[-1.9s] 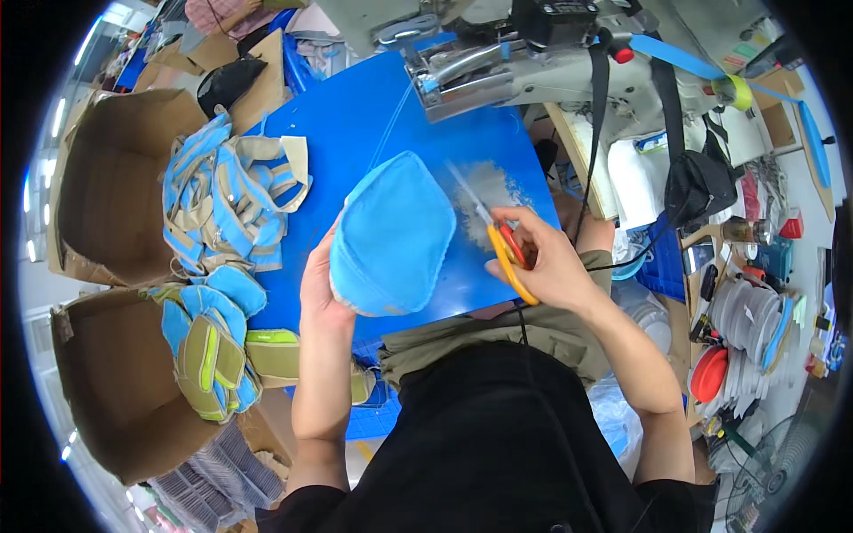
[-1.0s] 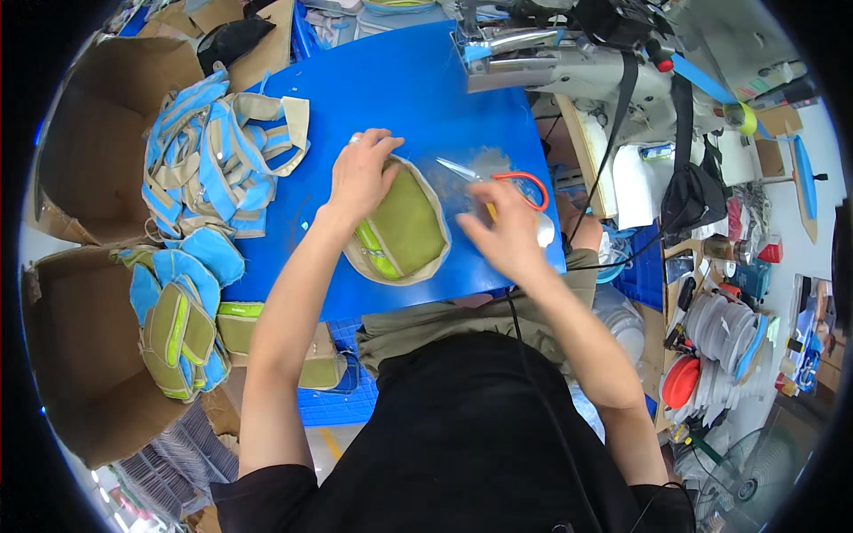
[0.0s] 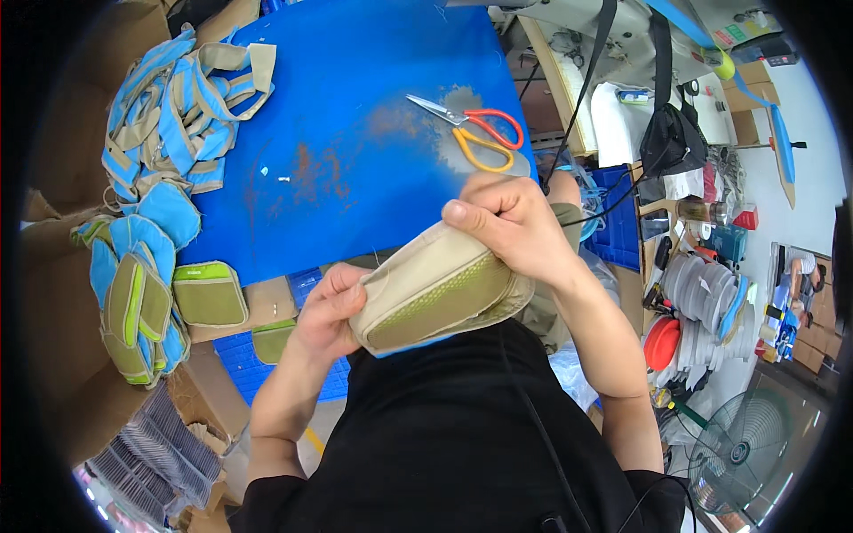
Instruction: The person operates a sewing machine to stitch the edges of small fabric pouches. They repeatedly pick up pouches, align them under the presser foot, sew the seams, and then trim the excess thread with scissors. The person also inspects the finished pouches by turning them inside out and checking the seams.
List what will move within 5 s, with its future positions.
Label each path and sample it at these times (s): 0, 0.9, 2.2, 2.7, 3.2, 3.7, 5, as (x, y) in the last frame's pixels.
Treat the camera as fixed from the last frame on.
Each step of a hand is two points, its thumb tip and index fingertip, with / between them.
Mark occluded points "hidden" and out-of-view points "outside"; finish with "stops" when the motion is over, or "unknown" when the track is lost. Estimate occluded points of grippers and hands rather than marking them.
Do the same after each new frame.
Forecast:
olive and beige pouch with blue lining: (437, 293) (445, 258) (448, 250) (471, 259) (456, 250) (456, 228) (493, 283)
left hand: (346, 287)/(395, 284) (406, 258)/(436, 253) (419, 251)/(431, 226) (448, 292)/(464, 274) (416, 246)/(441, 241) (422, 181)/(444, 205) (436, 265)/(478, 258)
right hand: (441, 215)/(469, 238) (477, 192)/(494, 214) (479, 209)/(498, 245) (499, 192)/(516, 228) (499, 179)/(493, 217) (494, 179)/(483, 200) (545, 191)/(535, 188)

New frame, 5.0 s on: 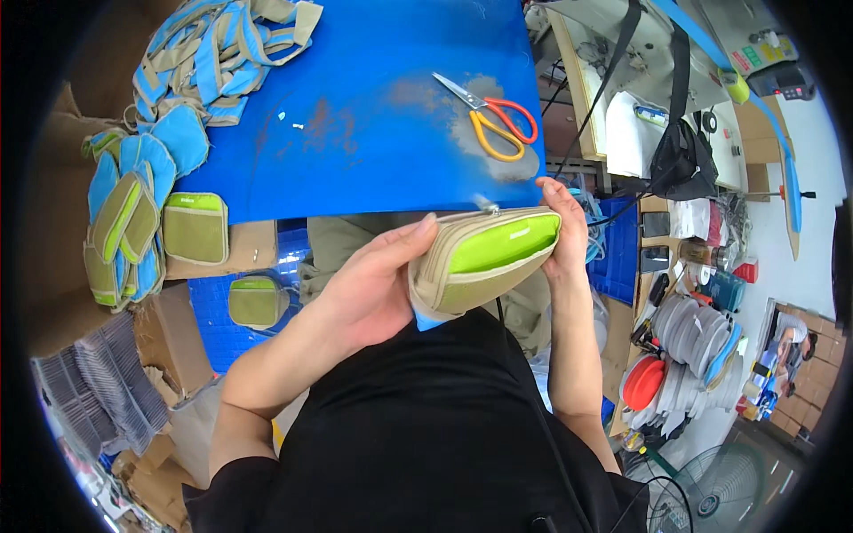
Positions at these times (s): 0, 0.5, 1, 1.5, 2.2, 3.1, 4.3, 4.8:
olive and beige pouch with blue lining: (482, 261) (436, 233) (423, 185) (373, 28) hidden hidden hidden hidden
blue and beige zipper loop: (288, 29) (288, 29) (288, 29) (288, 29) (381, 71) (427, 103) (340, 131) (395, 129)
left hand: (427, 213)/(472, 221) (363, 171)/(399, 174) (357, 152)/(363, 141) (324, 56)/(318, 63) (363, 75)/(367, 73) (298, 62)/(337, 34) (235, 52)/(267, 36) (365, 88)/(398, 85)
right hand: (550, 186)/(540, 181) (531, 188)/(504, 190) (509, 181)/(528, 193) (479, 178)/(489, 160) (441, 141)/(470, 94) (548, 143)/(501, 113) (435, 231)/(450, 225) (416, 176)/(422, 177)

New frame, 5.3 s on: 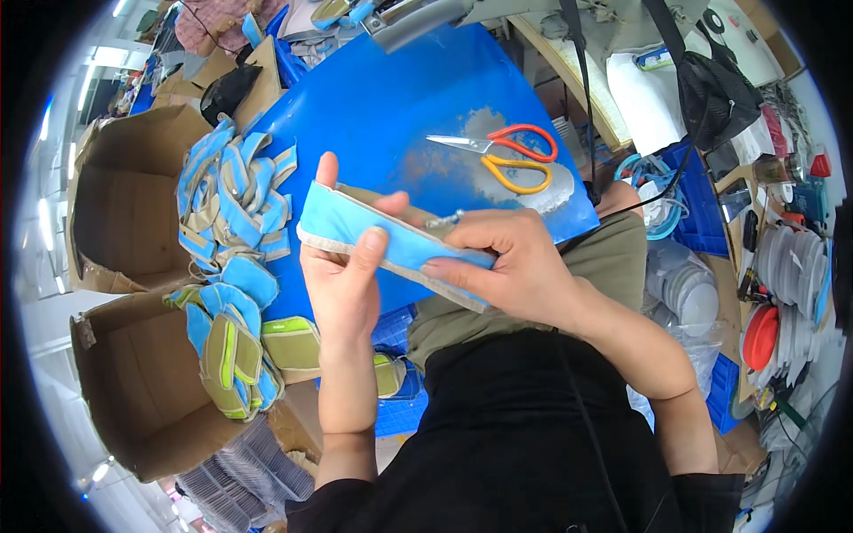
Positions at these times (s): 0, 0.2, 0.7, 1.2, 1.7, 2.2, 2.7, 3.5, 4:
blue and beige zipper loop: (393, 240) (388, 235) (372, 237) (374, 232) (376, 216) (391, 254) (379, 299) (394, 406) (406, 316)
olive mesh panel with lime stripe: (292, 344) (292, 344) (292, 344) (292, 344) (292, 344) (292, 344) (308, 336) (383, 329) (354, 228)
left hand: (375, 228)/(334, 164) (396, 233)/(318, 165) (378, 232)/(308, 170) (408, 234)/(333, 168) (431, 236)/(383, 177) (323, 352)/(309, 354) (315, 357)/(316, 362) (388, 323)/(362, 315) (376, 241)/(385, 235)
right hand: (436, 273)/(441, 259) (434, 274)/(439, 257) (429, 258)/(435, 249) (429, 250)/(433, 243) (454, 229)/(452, 225) (451, 249)/(449, 240) (446, 294)/(436, 293) (436, 336)/(421, 337) (403, 253)/(403, 239)

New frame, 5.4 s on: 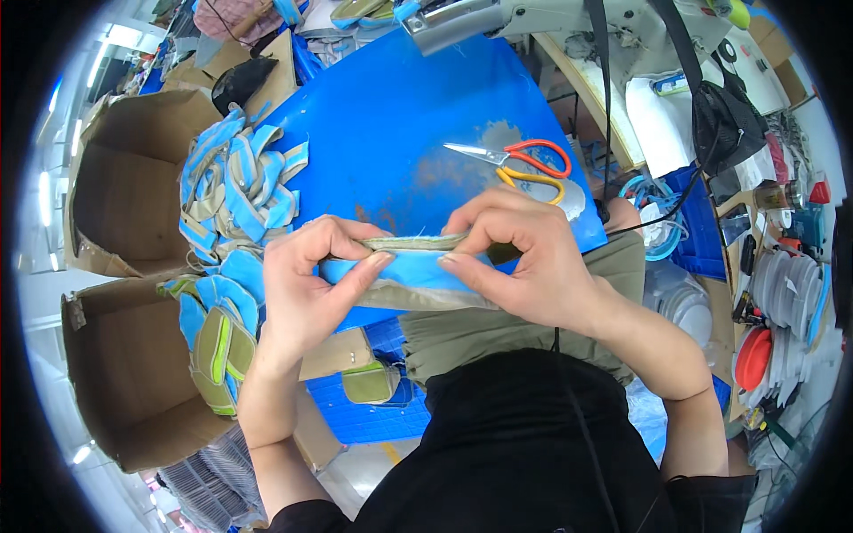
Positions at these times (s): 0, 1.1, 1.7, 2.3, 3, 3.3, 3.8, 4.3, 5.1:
blue and beige zipper loop: (413, 277) (414, 335) (384, 183) (383, 108) (385, 73) (404, 63) (392, 56) (423, 110) (381, 86)
olive mesh panel with lime stripe: (420, 244) (413, 290) (501, 229) (485, 151) (451, 111) (459, 111) (447, 86) (456, 96) (413, 75)
left hand: (381, 260)/(363, 262) (384, 302)/(352, 310) (380, 101)/(355, 82) (376, 35)/(385, 11) (356, 9)/outside (411, 48)/(409, 40) (388, 68)/(394, 78) (350, 9)/(381, 10) (383, 75)/(371, 46)
right hand: (455, 264)/(472, 261) (462, 322)/(464, 300) (440, 156)/(417, 153) (432, 63)/(412, 66) (424, 33)/(415, 42) (439, 55)/(425, 64) (435, 49)/(435, 51) (450, 136)/(449, 157) (429, 123)/(427, 105)

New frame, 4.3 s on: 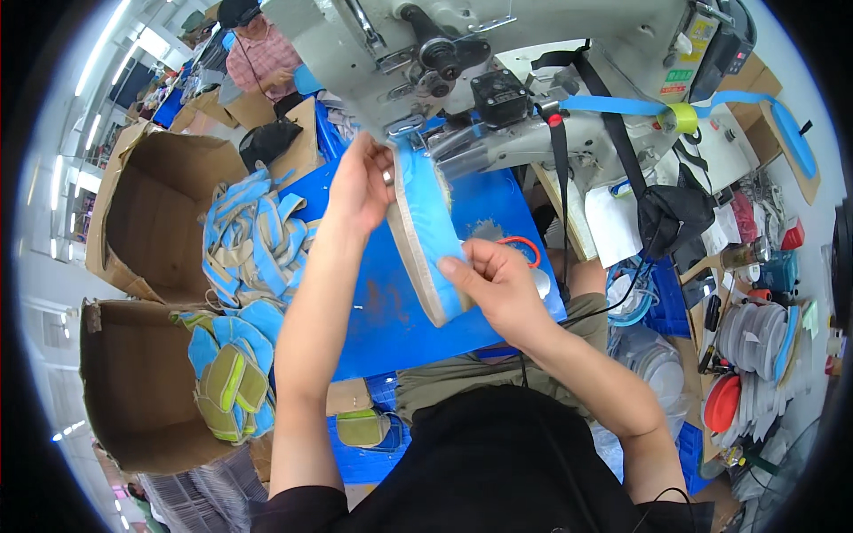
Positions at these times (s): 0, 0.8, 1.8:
blue and beige zipper loop: (426, 233) (403, 230) (417, 222)
olive mesh panel with lime stripe: (449, 220) (428, 208) (438, 209)
left hand: (377, 134)/(399, 135) (403, 214)/(397, 197) (437, 280)/(446, 273)
right hand: (443, 262)/(442, 272) (431, 260)/(430, 246) (451, 253)/(437, 220)

